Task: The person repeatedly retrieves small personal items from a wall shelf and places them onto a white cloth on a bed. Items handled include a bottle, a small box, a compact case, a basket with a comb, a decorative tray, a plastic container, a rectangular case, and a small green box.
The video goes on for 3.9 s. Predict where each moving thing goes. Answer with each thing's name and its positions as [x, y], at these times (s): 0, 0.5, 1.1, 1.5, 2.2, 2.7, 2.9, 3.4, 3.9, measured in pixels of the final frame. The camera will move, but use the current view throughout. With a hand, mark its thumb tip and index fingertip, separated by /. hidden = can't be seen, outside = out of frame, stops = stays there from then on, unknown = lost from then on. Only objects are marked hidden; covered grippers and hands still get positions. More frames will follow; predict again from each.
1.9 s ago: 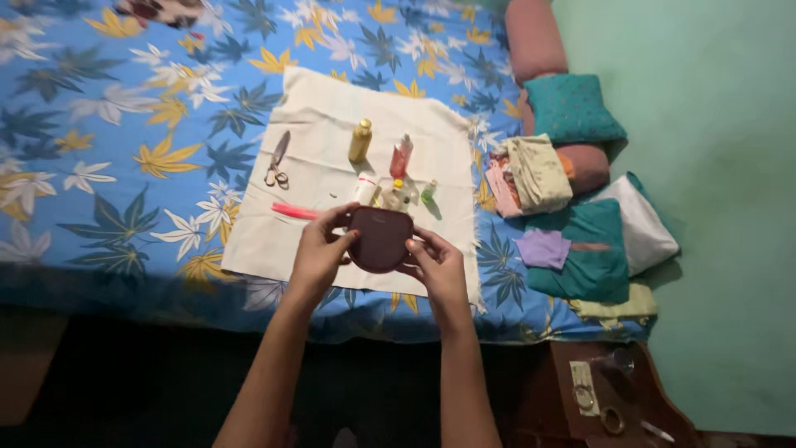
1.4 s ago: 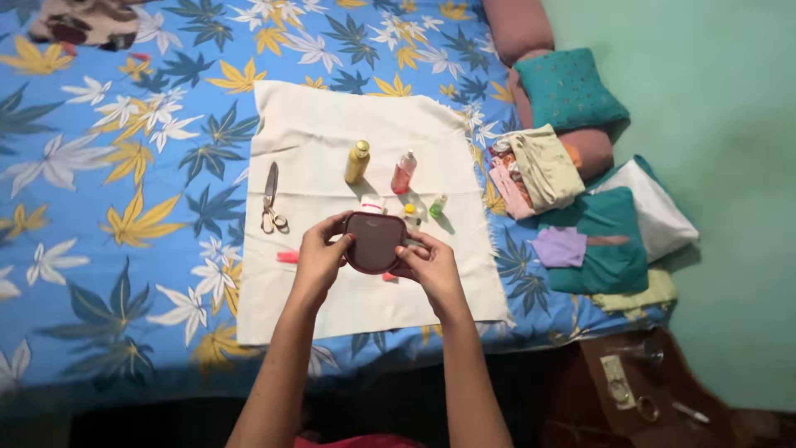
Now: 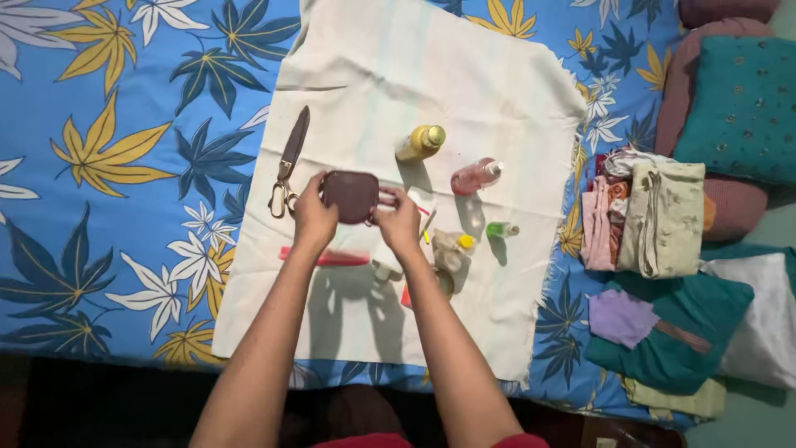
dark brown compact case: [351, 197] [353, 180] [353, 180] [353, 180] hidden hidden hidden hidden hidden
left hand: [332, 198]/[324, 168] [347, 220]/[349, 197] [406, 265]/[412, 229] [492, 400]/[520, 367] outside outside outside outside outside
right hand: [373, 208]/[379, 188] [390, 233]/[391, 213] [442, 333]/[463, 310] outside outside outside outside outside outside

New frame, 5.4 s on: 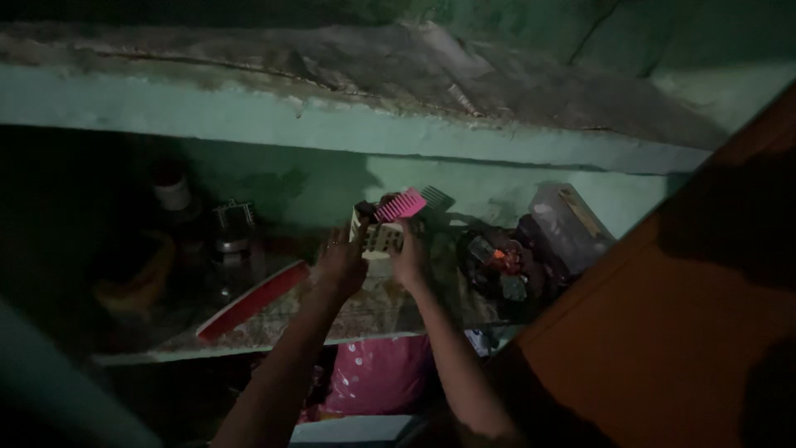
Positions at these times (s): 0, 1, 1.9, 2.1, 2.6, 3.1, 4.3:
small cream basket with pink comb: [379, 230] [370, 238] [274, 391] outside outside hidden hidden
left hand: [359, 262]/[362, 217] [349, 270]/[331, 219] [248, 422]/[232, 365] outside/[136, 442] outside unknown
right hand: [392, 247]/[397, 222] [394, 229]/[390, 238] [316, 329]/[318, 315] [258, 392]/[256, 374] outside unknown

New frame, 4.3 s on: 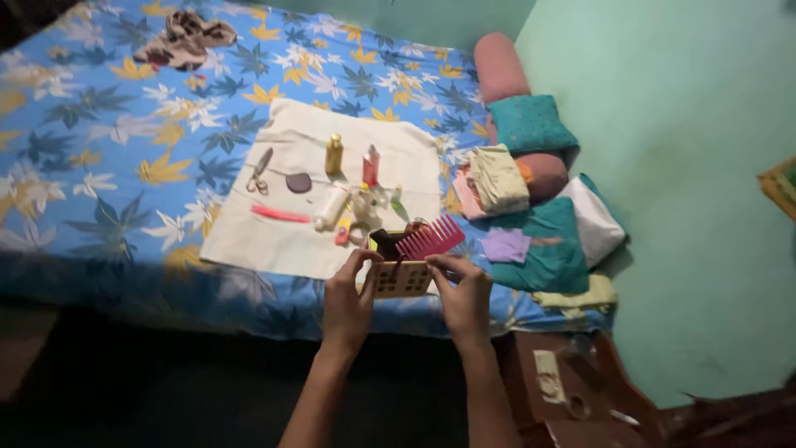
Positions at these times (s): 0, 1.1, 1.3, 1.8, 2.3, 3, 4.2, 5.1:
small cream basket with pink comb: [402, 268] [305, 184] [303, 180] [302, 172] [310, 196] [319, 218] [305, 177] hidden
left hand: [375, 269]/[376, 256] [292, 191]/[293, 186] [292, 186]/[294, 181] [293, 173]/[302, 165] [305, 189]/[313, 190] [296, 224]/[314, 210] [332, 207]/[349, 196] [450, 343]/[486, 327]
right hand: [430, 265]/[430, 256] [328, 201]/[331, 200] [326, 198]/[330, 197] [320, 206]/[325, 205] [318, 235]/[325, 231] [314, 259]/[325, 252] [351, 202]/[361, 196] [478, 383]/[501, 383]

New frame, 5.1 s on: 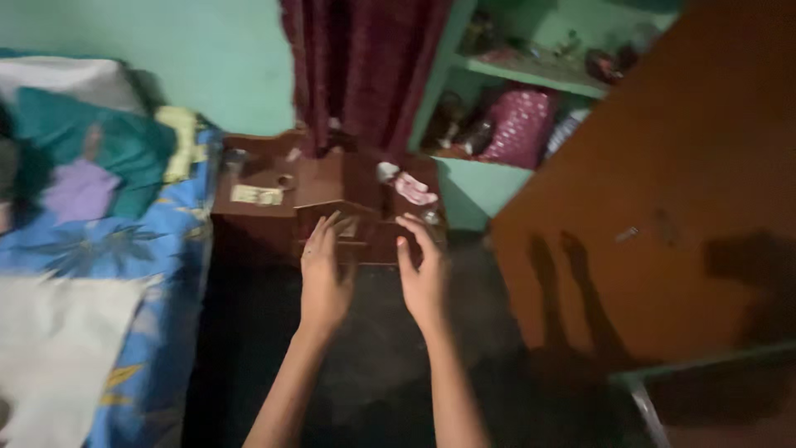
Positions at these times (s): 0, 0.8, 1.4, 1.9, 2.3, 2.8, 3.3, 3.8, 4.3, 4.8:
dark scalloped decorative tray with small items: [604, 66] [604, 66] [604, 66] [604, 66] [604, 66] [604, 66] [604, 66] [694, 66] [670, 54] [639, 51]
left hand: [350, 257]/[345, 219] [560, 162]/[567, 120] [638, 133]/[648, 100] [649, 110]/[656, 79] [636, 82]/[645, 53] [661, 41]/[667, 20] [687, 43]/[686, 31] [692, 44]/[691, 32] [694, 19]/[683, 18] [673, 5]/outside
right hand: [401, 236]/[401, 219] [589, 157]/[600, 136] [677, 127]/[680, 112] [682, 108]/[687, 91] [664, 78]/[670, 64] [672, 56]/[680, 50] [696, 60]/[698, 60] [711, 52]/[741, 54] [692, 49]/[711, 44] [710, 35]/[731, 22]

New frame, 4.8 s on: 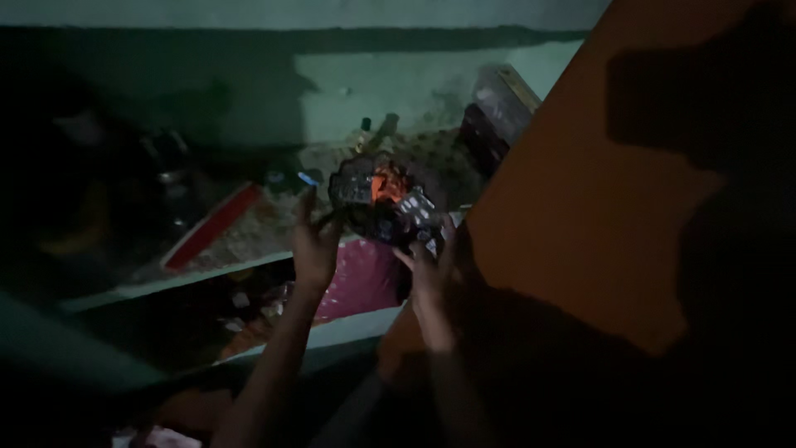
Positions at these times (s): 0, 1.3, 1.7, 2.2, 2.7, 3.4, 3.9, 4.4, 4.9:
dark scalloped decorative tray with small items: [388, 199] outside hidden hidden hidden hidden hidden hidden hidden
right hand: [413, 245]/[442, 216] outside outside unknown

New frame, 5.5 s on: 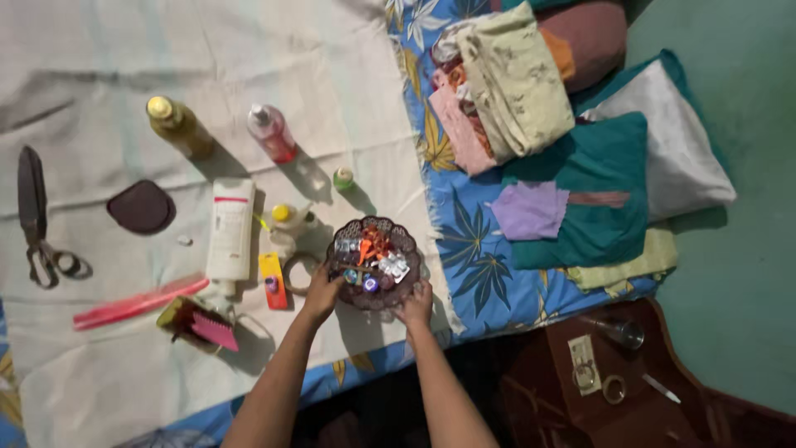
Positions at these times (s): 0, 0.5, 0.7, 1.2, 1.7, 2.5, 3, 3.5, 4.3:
left hand: [342, 278]/[335, 258] [332, 311]/[320, 272] [326, 313]/[322, 271] [392, 377]/[380, 327] outside outside outside outside outside
right hand: [401, 294]/[418, 275] [403, 306]/[424, 278] [400, 319]/[424, 286] outside outside outside unknown

